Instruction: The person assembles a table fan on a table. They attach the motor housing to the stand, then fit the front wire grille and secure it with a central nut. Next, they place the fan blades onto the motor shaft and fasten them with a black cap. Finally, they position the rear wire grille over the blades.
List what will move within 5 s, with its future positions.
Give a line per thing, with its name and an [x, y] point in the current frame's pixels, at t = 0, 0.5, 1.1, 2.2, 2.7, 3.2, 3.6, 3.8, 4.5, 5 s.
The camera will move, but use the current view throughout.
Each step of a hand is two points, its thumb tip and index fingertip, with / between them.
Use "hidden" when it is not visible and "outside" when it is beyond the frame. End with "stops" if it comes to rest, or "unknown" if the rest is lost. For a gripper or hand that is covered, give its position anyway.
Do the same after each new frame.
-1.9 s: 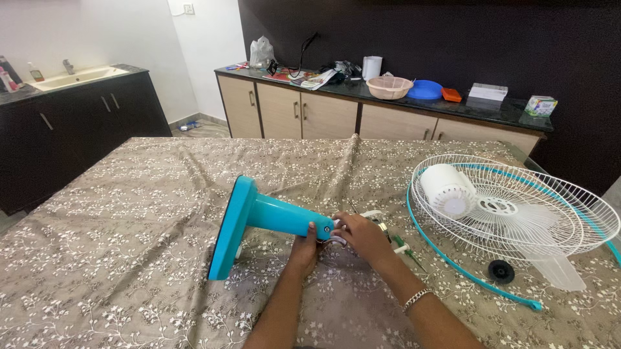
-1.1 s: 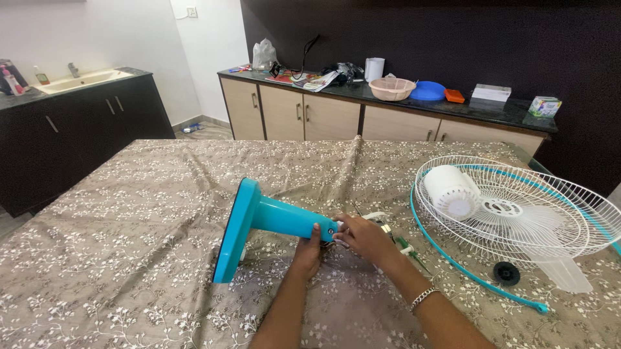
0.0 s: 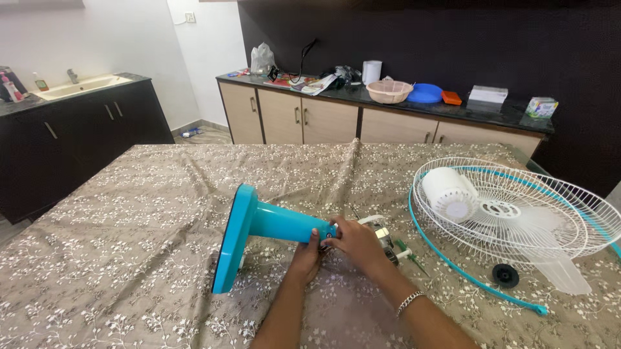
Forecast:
right hand: [324, 242]/[334, 223] [332, 240]/[334, 225] [331, 241]/[331, 226] [328, 237]/[330, 223] [330, 235]/[329, 220] [324, 233]/[331, 221] [323, 235]/[331, 223] [325, 232]/[332, 220] [349, 230]/[363, 215] [350, 229]/[363, 219]

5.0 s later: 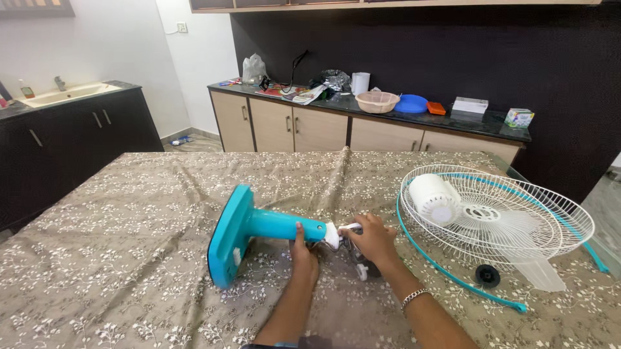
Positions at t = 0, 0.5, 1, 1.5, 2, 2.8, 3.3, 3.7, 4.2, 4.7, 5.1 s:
teal fan stand with motor: [285, 227] [286, 223] [291, 212] [297, 215] [293, 223] [290, 236] stops
green screwdriver: hidden hidden hidden hidden hidden hidden [393, 250] [396, 214] [342, 238] [342, 238] [337, 237]
left hand: [298, 227]/[298, 224] [308, 218]/[287, 220] [317, 211]/[285, 221] [317, 212]/[312, 212] [315, 216]/[281, 219] [303, 235]/[305, 233] [306, 232]/[310, 230] [302, 232]/[308, 229] [307, 233]/[307, 228] [307, 234]/[312, 232] [310, 234]/[317, 234]
right hand: [338, 233]/[351, 223] [342, 232]/[352, 226] [354, 222]/[369, 217] [360, 220]/[374, 221] [353, 223]/[369, 217] [337, 248]/[346, 244] [396, 254]/[400, 243] [392, 219]/[388, 210] [335, 243]/[339, 233] [335, 242]/[341, 233] [331, 241]/[335, 231]

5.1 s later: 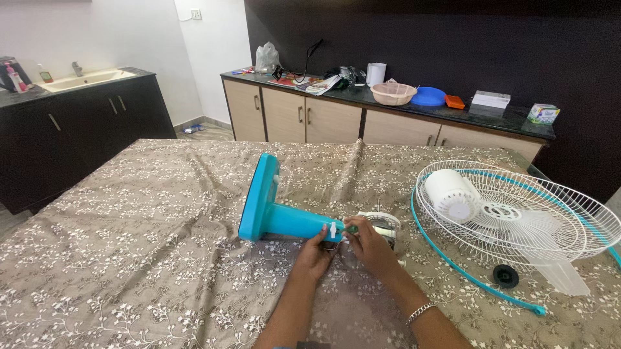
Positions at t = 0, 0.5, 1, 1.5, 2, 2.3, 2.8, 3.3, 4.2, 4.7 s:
green screwdriver: [351, 230] [344, 225] [344, 228] [344, 228] [344, 225] [342, 222] stops
right hand: [345, 234]/[350, 224] [348, 232]/[344, 210] [345, 236]/[341, 221] [343, 239]/[333, 230] [338, 231]/[337, 225] [345, 228]/[340, 209] [345, 225]/[340, 205] [346, 224]/[340, 209] [344, 229]/[342, 204] [342, 226]/[338, 213]

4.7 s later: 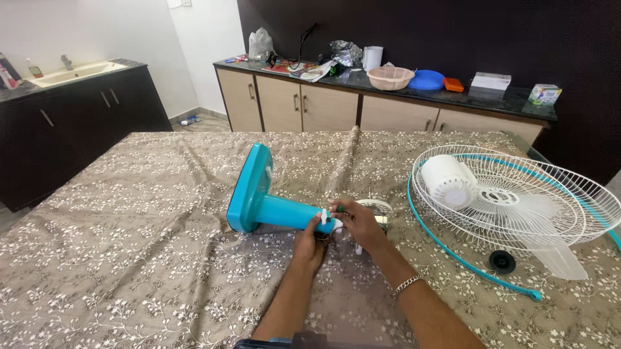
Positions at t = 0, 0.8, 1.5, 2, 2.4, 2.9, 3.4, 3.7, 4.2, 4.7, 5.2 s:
green screwdriver: [339, 209] [338, 211] [341, 209] [337, 212] [340, 212] [336, 214] [394, 196] [402, 223] stops
white plastic motor cover: [449, 181] [449, 181] [449, 181] [449, 181] [449, 181] [449, 181] [449, 181] [449, 181] [443, 175] [444, 176] [437, 142]
left hand: [318, 216]/[317, 212] [319, 214]/[319, 211] [318, 215]/[316, 212] [318, 217]/[318, 214] [317, 218]/[318, 215] [317, 216]/[317, 213] [316, 214]/[314, 210] [316, 213]/[312, 210] [315, 213]/[314, 210] [316, 211]/[314, 210] [304, 217]/[287, 225]
right hand: [336, 216]/[332, 203] [335, 215]/[332, 202] [337, 215]/[338, 198] [336, 219]/[333, 196] [338, 219]/[339, 207] [334, 222]/[332, 199] [387, 197]/[390, 187] [405, 231]/[399, 213] [432, 175]/[456, 166] [430, 177]/[472, 166] [466, 143]/[456, 145]

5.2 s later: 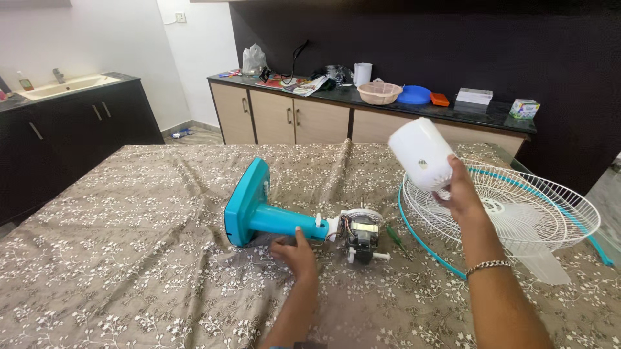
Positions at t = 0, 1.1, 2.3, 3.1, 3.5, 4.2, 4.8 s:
teal fan stand with motor: [291, 224] [291, 224] [281, 218] [271, 209] [271, 205] [273, 222] [271, 220]
white plastic motor cover: [425, 156] [391, 207] [422, 242] [368, 244] [359, 242] stops
left hand: [298, 229]/[282, 237] [314, 223]/[295, 226] [310, 209]/[323, 214] [304, 200]/[314, 203] [308, 201]/[314, 196] [303, 211]/[303, 212] [297, 207]/[301, 209]
right hand: [452, 158]/[444, 160] [396, 229]/[417, 200] [449, 248]/[439, 225] [383, 263]/[390, 222] [372, 258]/[377, 229] [362, 257]/[380, 223] [364, 265]/[379, 224]

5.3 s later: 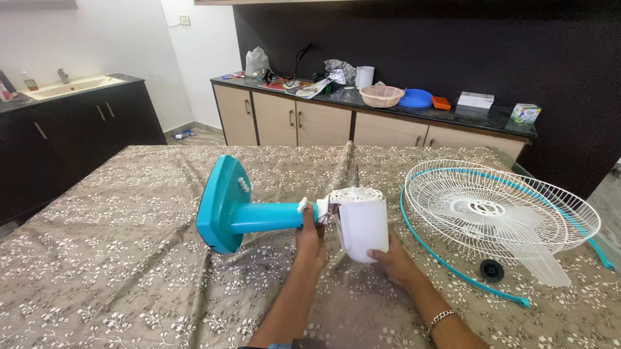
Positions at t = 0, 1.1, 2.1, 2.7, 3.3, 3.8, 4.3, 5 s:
teal fan stand with motor: [277, 216] [276, 212] [263, 224] [263, 230] [259, 234] [256, 234] [258, 236] [259, 239]
white plastic motor cover: [363, 230] [356, 239] [358, 240] [359, 238] [354, 242] [353, 235] [353, 239] [354, 240]
left hand: [308, 207]/[309, 209] [337, 271]/[324, 261] [342, 246]/[345, 198] [347, 246]/[342, 193] [340, 256]/[344, 200] [342, 239]/[328, 190] [344, 251]/[335, 197] [331, 244]/[333, 207]
right hand: [367, 252]/[375, 221] [349, 256]/[372, 215] [344, 258]/[368, 215] [345, 255]/[368, 213] [345, 262]/[363, 218] [344, 257]/[367, 210] [341, 256]/[360, 214] [348, 252]/[363, 211]

